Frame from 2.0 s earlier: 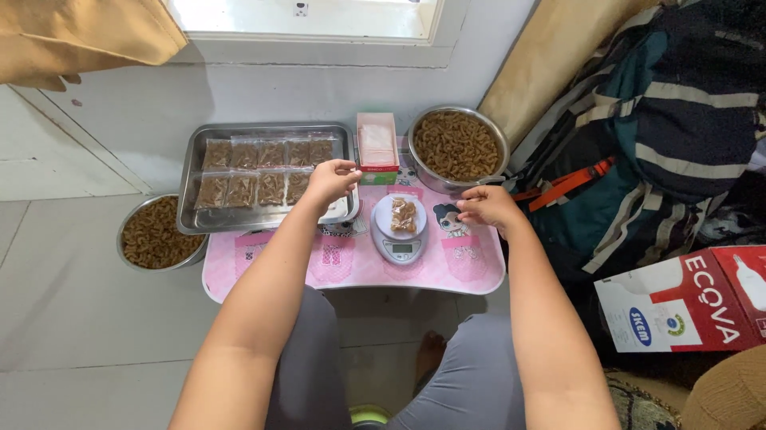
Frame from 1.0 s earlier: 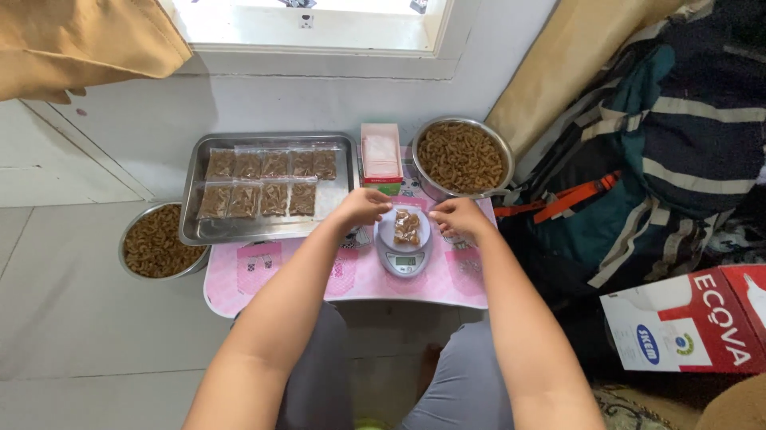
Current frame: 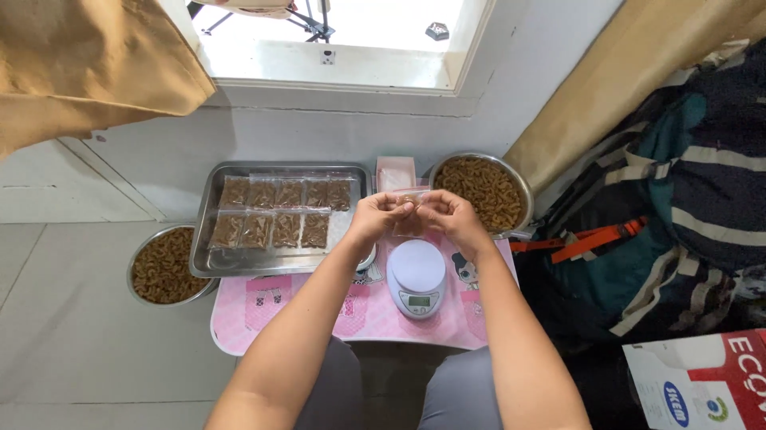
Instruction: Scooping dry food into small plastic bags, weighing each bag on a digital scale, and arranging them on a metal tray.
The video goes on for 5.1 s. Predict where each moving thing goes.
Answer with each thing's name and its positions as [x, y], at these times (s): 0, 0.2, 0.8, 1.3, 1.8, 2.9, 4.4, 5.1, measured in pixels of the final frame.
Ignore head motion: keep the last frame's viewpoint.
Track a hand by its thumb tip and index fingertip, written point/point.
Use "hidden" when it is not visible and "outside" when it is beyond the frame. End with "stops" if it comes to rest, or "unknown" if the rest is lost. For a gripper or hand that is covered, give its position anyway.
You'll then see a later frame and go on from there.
small plastic bag of dry food: [409, 217] [404, 211] [399, 200] [401, 204] [396, 190] [391, 202] [342, 226] [338, 229]
left hand: [416, 205]/[408, 202] [409, 195]/[406, 197] [410, 191]/[404, 189] [408, 195]/[405, 194] [400, 203]/[385, 178] [392, 193]/[389, 194] [330, 212]/[328, 213] [323, 196]/[325, 192]
right hand: [418, 207]/[421, 200] [403, 202]/[411, 194] [408, 186]/[405, 189] [406, 189]/[406, 190] [392, 207]/[399, 200] [390, 188]/[391, 188] [354, 222]/[351, 210] [342, 226]/[337, 208]

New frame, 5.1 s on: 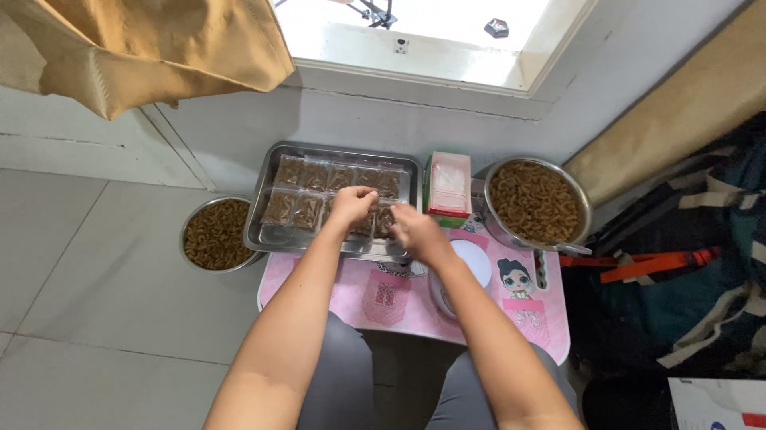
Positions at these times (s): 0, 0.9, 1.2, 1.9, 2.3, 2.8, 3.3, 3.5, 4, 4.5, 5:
small clear plastic bag: hidden [443, 207] [454, 202] [460, 206] [473, 214] [504, 228] [497, 225] [495, 224] [496, 229] [500, 218] [505, 222]
metal spoon: [567, 247] [567, 247] [567, 247] [567, 247] [567, 247] [567, 247] [567, 247] [563, 246] [553, 243] [558, 225] [552, 238]
left hand: [376, 194]/[378, 191] [427, 210]/[432, 203] [433, 210]/[440, 202] [471, 230]/[469, 182] [482, 228]/[484, 193] [509, 243]/[522, 211] [506, 234]/[505, 207] [505, 233]/[503, 207] [510, 240]/[502, 213] [521, 226]/[504, 201] [524, 235]/[509, 207]
right hand: [395, 228]/[391, 209] [460, 212]/[451, 205] [466, 211]/[461, 202] [471, 208]/[472, 200] [489, 214]/[492, 205] [513, 233]/[516, 226] [530, 222]/[531, 214] [567, 241]/[573, 232] [567, 240]/[562, 243] [569, 227]/[562, 231] [591, 239]/[577, 239]

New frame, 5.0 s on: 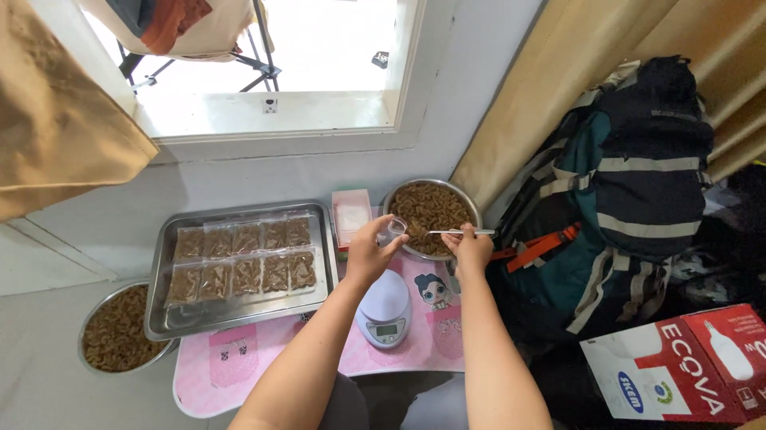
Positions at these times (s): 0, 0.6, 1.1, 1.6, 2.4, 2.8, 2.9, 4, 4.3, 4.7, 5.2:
metal spoon: [452, 232] [455, 219] [445, 215] [444, 215] [446, 225] [444, 227] [445, 226] [448, 216] [447, 215] [441, 213] [454, 222]
right hand: [470, 226]/[463, 229] [475, 211]/[469, 211] [466, 206]/[459, 205] [465, 204]/[458, 204] [448, 219]/[441, 219] [458, 221]/[452, 220] [462, 220]/[456, 220] [466, 208]/[460, 205] [465, 206]/[457, 205] [458, 201]/[450, 202] [453, 216]/[447, 218]

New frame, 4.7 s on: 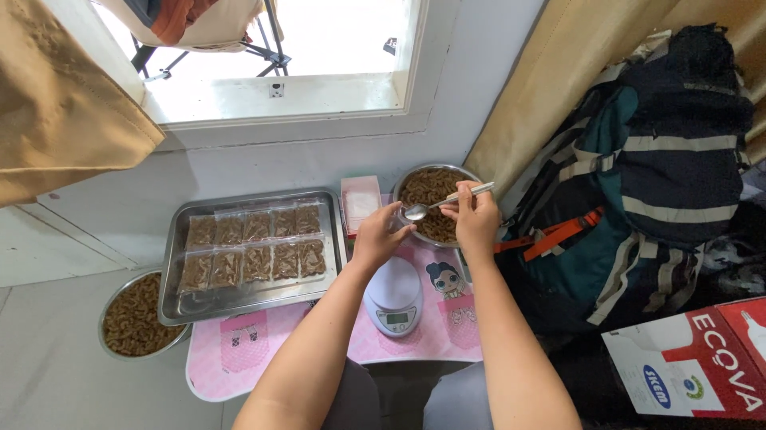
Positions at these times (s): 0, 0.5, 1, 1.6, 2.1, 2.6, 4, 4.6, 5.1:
metal spoon: [449, 199] [464, 210] [456, 215] [465, 206] [453, 202] [456, 197] [460, 208] [453, 200] [455, 200]
right hand: [466, 186]/[458, 187] [462, 203]/[456, 205] [464, 208]/[458, 206] [484, 199]/[477, 197] [472, 191]/[464, 191] [475, 186]/[467, 186] [480, 201]/[473, 201] [470, 192]/[464, 190] [475, 190]/[467, 190]

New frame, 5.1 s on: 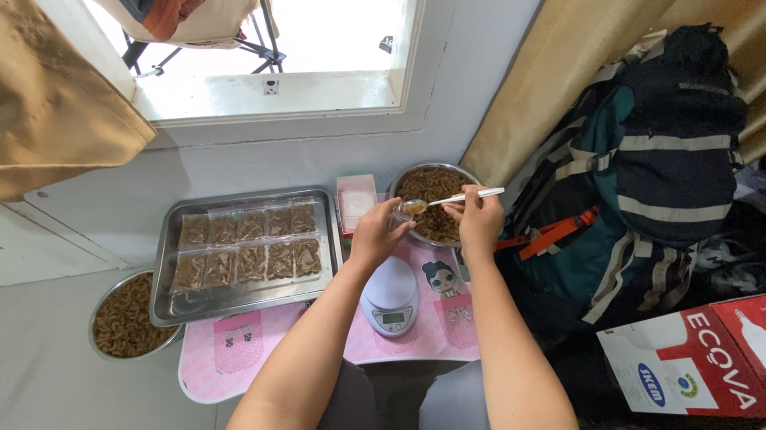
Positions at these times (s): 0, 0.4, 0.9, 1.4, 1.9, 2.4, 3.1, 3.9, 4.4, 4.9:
small clear plastic bag: [400, 216] [399, 216] [391, 208] [392, 210] [394, 213] [398, 214] [399, 213] [390, 208] [381, 204] [394, 210]
left hand: [415, 224]/[398, 200] [414, 223]/[398, 199] [406, 212]/[393, 196] [406, 214]/[392, 197] [409, 218]/[395, 198] [412, 222]/[397, 200] [411, 223]/[396, 200] [404, 211]/[392, 197] [396, 205]/[387, 193] [410, 217]/[396, 198]
right hand: [472, 190]/[464, 189] [472, 187]/[463, 187] [471, 200]/[466, 200] [465, 207]/[459, 207] [477, 201]/[470, 201] [474, 189]/[467, 189] [472, 188]/[464, 187] [484, 188]/[475, 189] [458, 208]/[453, 207] [477, 200]/[470, 201]

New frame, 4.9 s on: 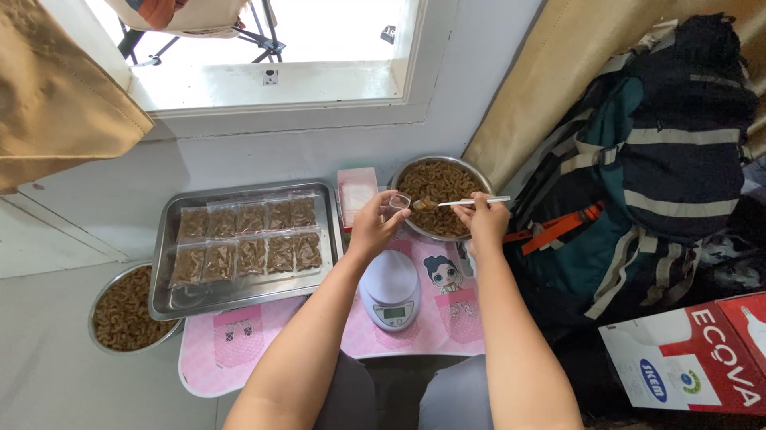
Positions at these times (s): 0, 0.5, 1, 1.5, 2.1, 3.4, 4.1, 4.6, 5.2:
small clear plastic bag: [395, 204] [401, 211] [401, 211] [398, 214] [390, 233] [380, 275] [380, 275] [393, 269] [395, 227]
metal spoon: [461, 203] [458, 192] [457, 192] [442, 194] [415, 234] [464, 242] [464, 248] [435, 248] [439, 208]
left hand: [412, 211]/[397, 193] [417, 219]/[402, 197] [415, 219]/[401, 197] [413, 219]/[400, 198] [403, 241]/[396, 220] [371, 245]/[362, 219] [340, 236]/[331, 216] [396, 287]/[390, 250] [404, 237]/[402, 231]
right hand: [479, 194]/[472, 195] [478, 183]/[471, 183] [478, 180]/[470, 181] [459, 178]/[451, 181] [413, 222]/[409, 222] [483, 234]/[474, 231] [479, 235]/[473, 234] [449, 236]/[444, 235] [456, 197]/[444, 201]

